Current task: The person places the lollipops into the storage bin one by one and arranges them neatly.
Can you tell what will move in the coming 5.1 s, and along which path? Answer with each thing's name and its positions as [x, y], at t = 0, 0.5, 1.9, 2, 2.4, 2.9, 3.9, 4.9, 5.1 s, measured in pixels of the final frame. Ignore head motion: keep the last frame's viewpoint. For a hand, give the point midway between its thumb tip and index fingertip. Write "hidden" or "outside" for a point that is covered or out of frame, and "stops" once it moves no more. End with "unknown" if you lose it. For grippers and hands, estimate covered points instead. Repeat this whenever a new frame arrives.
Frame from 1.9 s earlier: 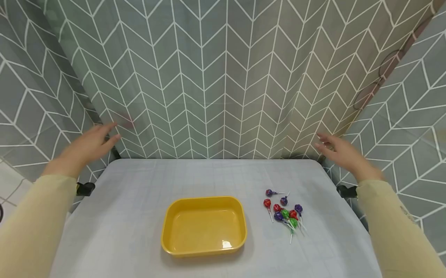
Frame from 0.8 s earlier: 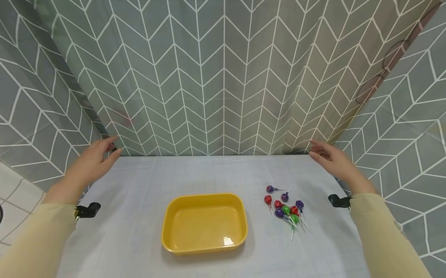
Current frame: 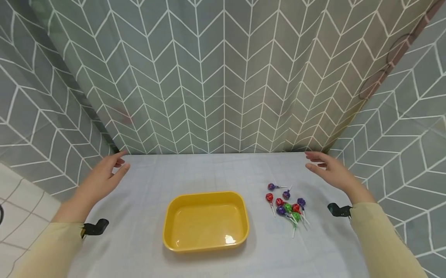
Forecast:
left hand: [122, 159] [129, 166] [154, 201] [155, 201] [162, 207] [166, 212] stops
right hand: [307, 161] [302, 167] [292, 175] [291, 176] [289, 179] [289, 185] [301, 198] [300, 202] [300, 202]

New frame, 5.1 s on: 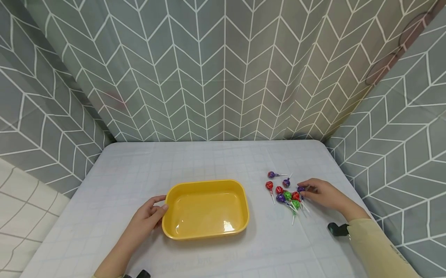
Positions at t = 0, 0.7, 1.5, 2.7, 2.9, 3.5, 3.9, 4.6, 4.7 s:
purple lollipop: [301, 192] [302, 191] [306, 189] [284, 178] [282, 178] [274, 178] [263, 176] [249, 176] [246, 176]
right hand: [301, 192] [300, 191] [305, 187] [284, 177] [282, 177] [274, 177] [263, 176] [248, 176] [246, 176]

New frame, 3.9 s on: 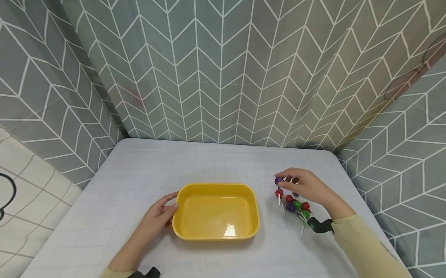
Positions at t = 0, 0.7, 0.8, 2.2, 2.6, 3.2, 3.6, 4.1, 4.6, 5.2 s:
purple lollipop: [278, 183] [264, 182] [262, 181] [228, 182] [220, 184] [209, 189] [202, 194] [197, 198] [193, 199] [189, 206]
right hand: [277, 183] [262, 182] [260, 181] [226, 183] [217, 185] [204, 192] [198, 196] [193, 200] [189, 202] [185, 208]

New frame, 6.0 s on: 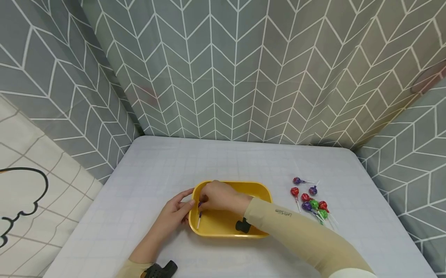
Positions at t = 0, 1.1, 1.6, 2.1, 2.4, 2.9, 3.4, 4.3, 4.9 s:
right hand: [196, 210] [196, 207] [198, 200] [203, 191] [206, 186] [214, 177] [227, 168] [259, 158] [277, 158]

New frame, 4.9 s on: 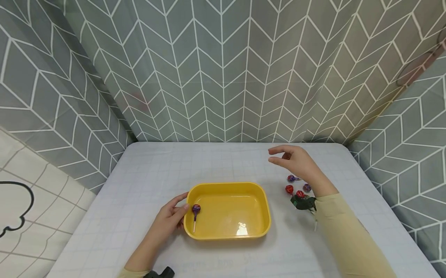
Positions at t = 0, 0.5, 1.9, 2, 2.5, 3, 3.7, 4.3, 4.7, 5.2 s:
right hand: [268, 157] [287, 163] [296, 172] [295, 173] [292, 175] [291, 178] [291, 179] [293, 176] [295, 169] [291, 173]

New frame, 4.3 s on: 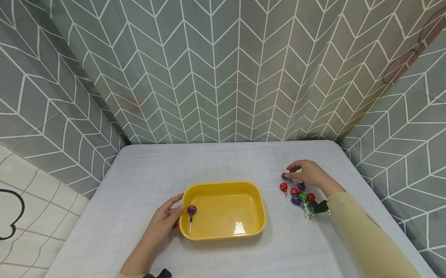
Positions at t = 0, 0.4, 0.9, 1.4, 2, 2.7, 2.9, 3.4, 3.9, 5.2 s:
purple lollipop: [285, 176] [286, 177] [286, 177] [284, 177] [285, 177] [283, 177] [283, 177] [283, 176] [284, 169] [273, 163]
right hand: [286, 174] [288, 167] [284, 171] [285, 175] [284, 177] [283, 178] [283, 179] [283, 177] [284, 171] [271, 163]

